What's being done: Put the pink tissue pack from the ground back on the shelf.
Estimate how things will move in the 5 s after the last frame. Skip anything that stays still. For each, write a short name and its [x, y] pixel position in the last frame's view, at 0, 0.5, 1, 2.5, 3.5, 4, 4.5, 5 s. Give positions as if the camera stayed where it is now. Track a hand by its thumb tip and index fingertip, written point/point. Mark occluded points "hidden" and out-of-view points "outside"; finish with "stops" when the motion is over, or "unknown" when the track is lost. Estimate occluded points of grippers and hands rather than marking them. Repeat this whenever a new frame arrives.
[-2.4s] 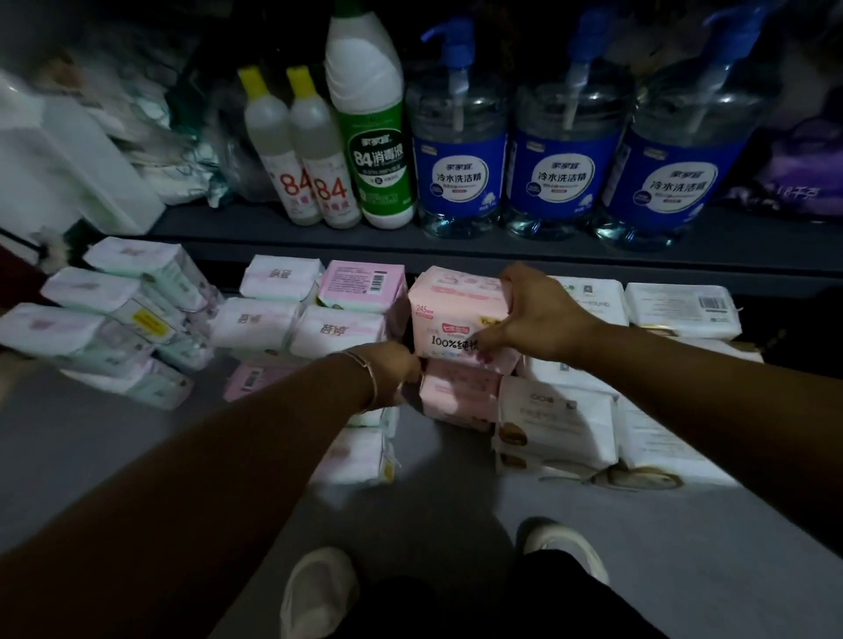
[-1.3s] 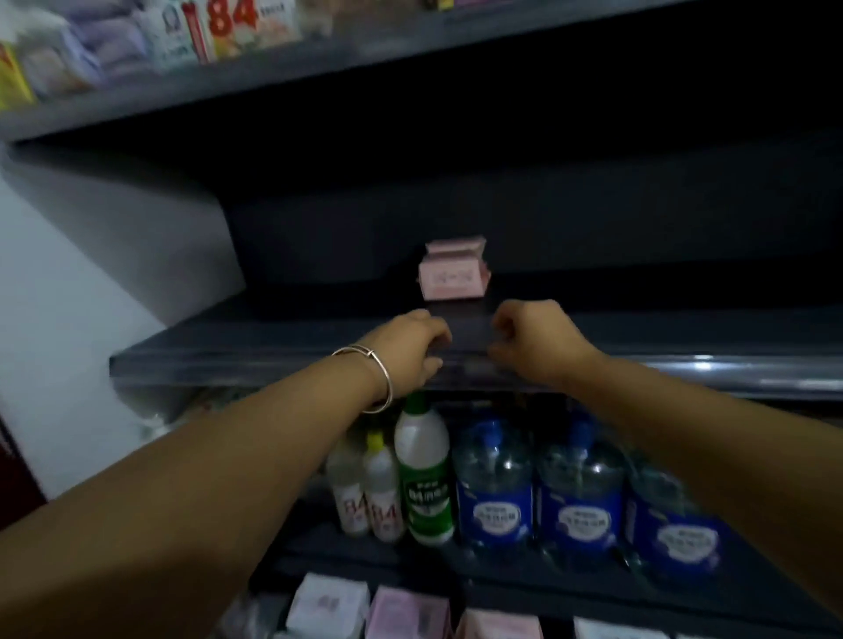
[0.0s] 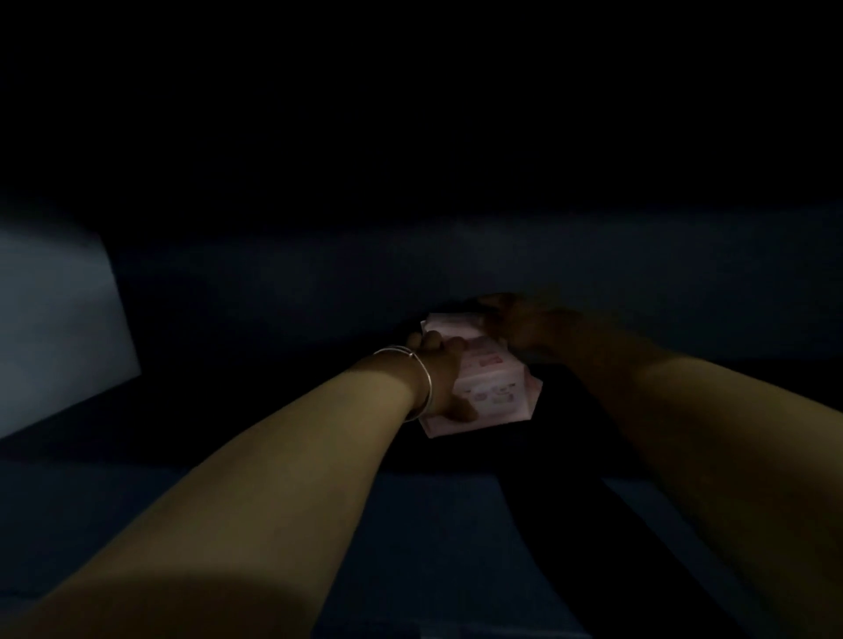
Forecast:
pink tissue pack: [485, 389] [457, 406] [483, 393] hidden hidden hidden hidden hidden
pink tissue pack: [454, 325] [457, 332] [543, 351] hidden outside hidden hidden hidden
left hand: [472, 413]/[461, 331] [424, 438]/[448, 352] [454, 427]/[457, 338] unknown
right hand: [471, 322]/[473, 302] [461, 355]/[472, 306] [534, 362]/[571, 306] unknown

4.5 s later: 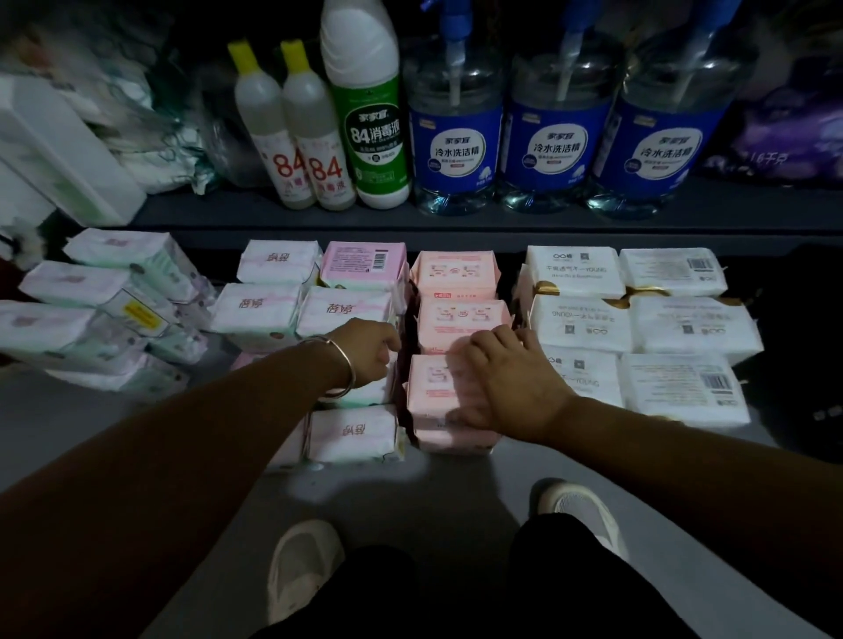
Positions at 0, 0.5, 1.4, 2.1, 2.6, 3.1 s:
pink tissue pack: [445, 387] [457, 402] [457, 402] hidden hidden hidden
left hand: [384, 360]/[397, 344] [324, 311]/[337, 279] [87, 269]/[116, 235] [26, 263]/[77, 243] [56, 301]/[98, 258] [79, 296]/[107, 272]
right hand: [442, 402]/[454, 339] [388, 307]/[385, 268] [127, 261]/[141, 229] [127, 264]/[138, 228] [137, 272]/[161, 240] [145, 259]/[162, 231]

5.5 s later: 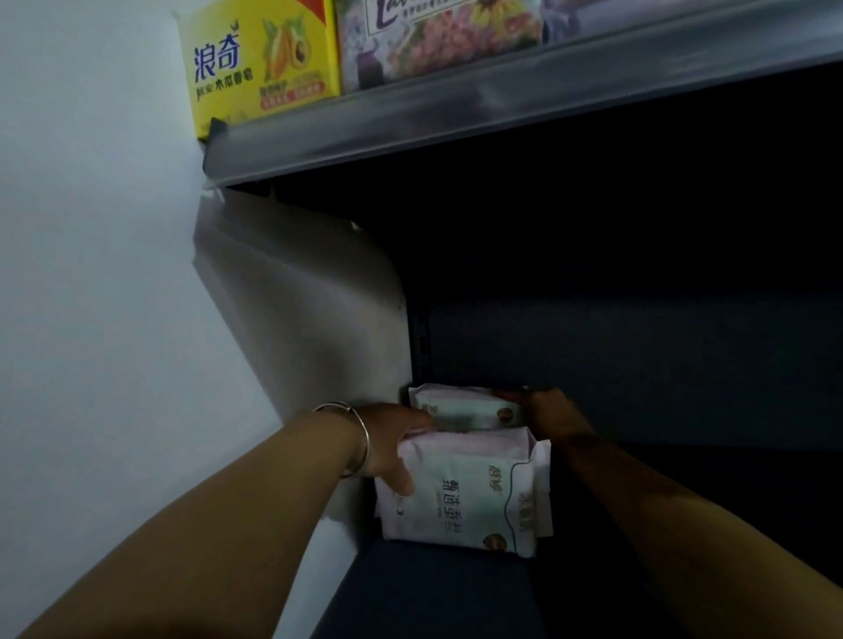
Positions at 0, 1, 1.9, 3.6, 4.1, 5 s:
green and white tissue pack: [465, 408] [459, 400] [460, 385] stops
green and white tissue pack: [462, 489] [455, 483] [455, 438] [486, 419] [462, 445] [465, 427]
left hand: [412, 493]/[437, 425] [410, 483]/[430, 420] [407, 475]/[424, 425] [420, 458]/[420, 451] [419, 472]/[424, 449] [453, 592]/[453, 517]
right hand: [508, 409]/[498, 393] [490, 406]/[484, 417] [474, 432]/[496, 405] [503, 424]/[513, 378] [485, 444]/[484, 392] [553, 581]/[535, 526]

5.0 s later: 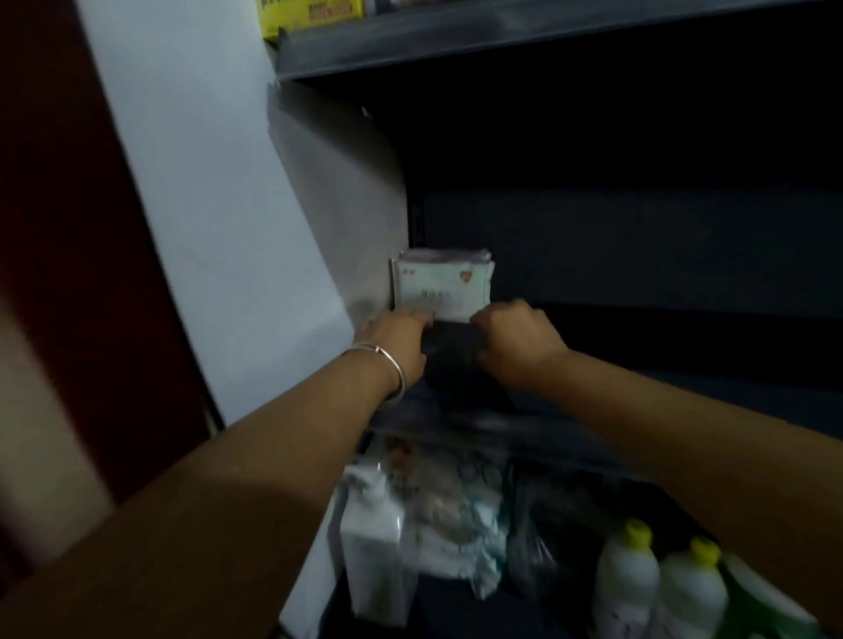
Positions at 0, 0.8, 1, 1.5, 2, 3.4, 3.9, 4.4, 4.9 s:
green and white tissue pack: hidden outside outside outside outside [499, 264] [454, 271] [444, 276] [446, 278]
green and white tissue pack: hidden outside outside outside outside [444, 338] [418, 321] stops
left hand: [424, 350]/[428, 317] outside outside outside outside [424, 336]/[444, 302] [407, 322]/[425, 296] [404, 323]/[421, 282] [410, 318]/[430, 283]
right hand: [482, 345]/[478, 324] outside outside outside outside [518, 288]/[517, 259] [467, 282]/[467, 255] [456, 287]/[467, 273] [476, 309]/[484, 285]

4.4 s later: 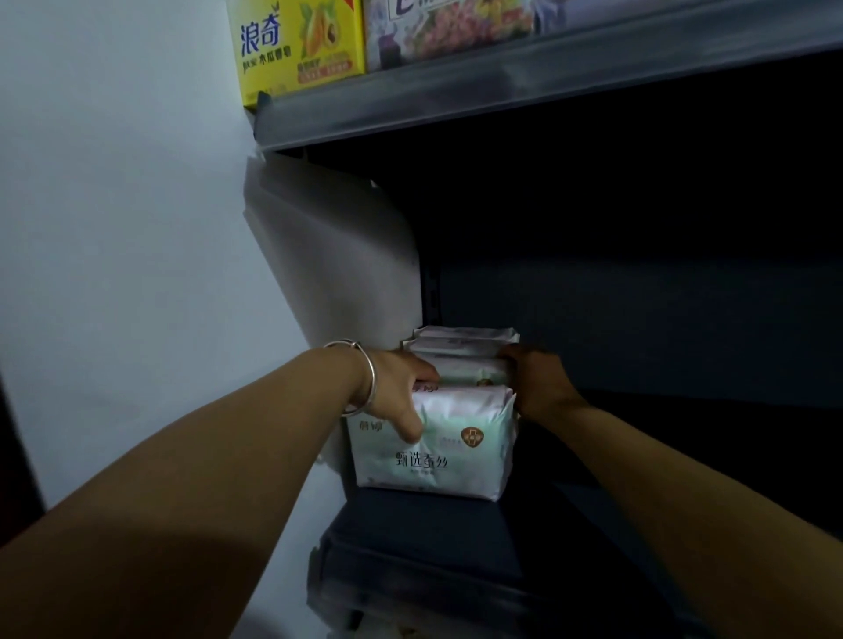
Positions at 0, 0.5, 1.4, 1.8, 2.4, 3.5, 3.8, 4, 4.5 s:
green and white tissue pack: [432, 441] [438, 440] [463, 430] stops
left hand: [418, 437]/[439, 376] [426, 431]/[449, 378] [443, 583]/[457, 479] outside outside outside unknown
right hand: [482, 380]/[493, 360] [508, 411]/[516, 376] [576, 529]/[557, 482] outside outside outside outside unknown

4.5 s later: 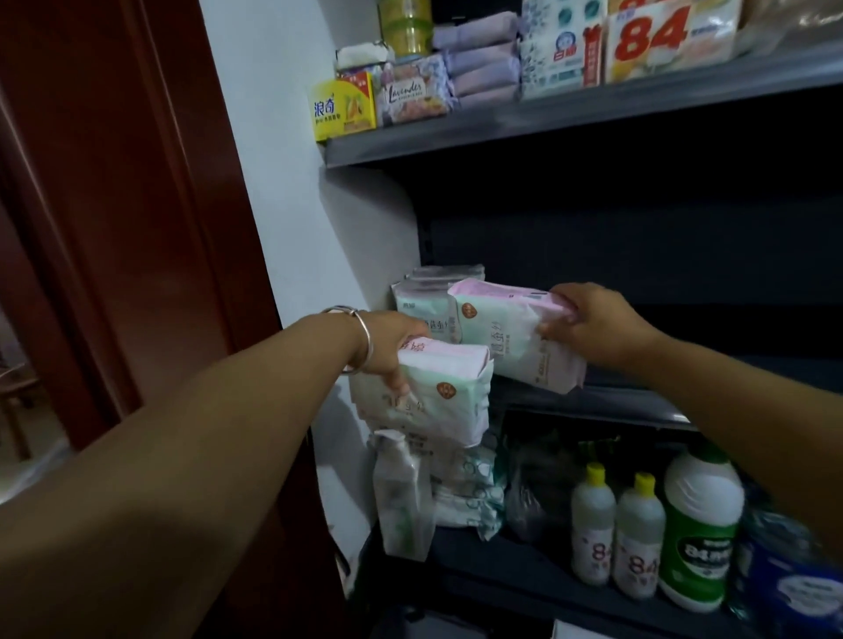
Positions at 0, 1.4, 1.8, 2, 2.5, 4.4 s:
green and white tissue pack: [424, 391] [434, 347] stops
green tissue pack with pink side: [516, 335] [526, 290] [548, 265] [545, 257] [533, 237] [448, 249]
left hand: [406, 394]/[428, 352] [496, 305]/[488, 275] [518, 215]/[512, 266] [461, 189]/[501, 262] [502, 238]/[503, 207] [426, 271]/[423, 271]
right hand: [535, 320]/[546, 313] [552, 278]/[559, 263] [585, 283]/[593, 257] [591, 285]/[595, 240] [572, 244]/[578, 238] [461, 259]/[474, 247]

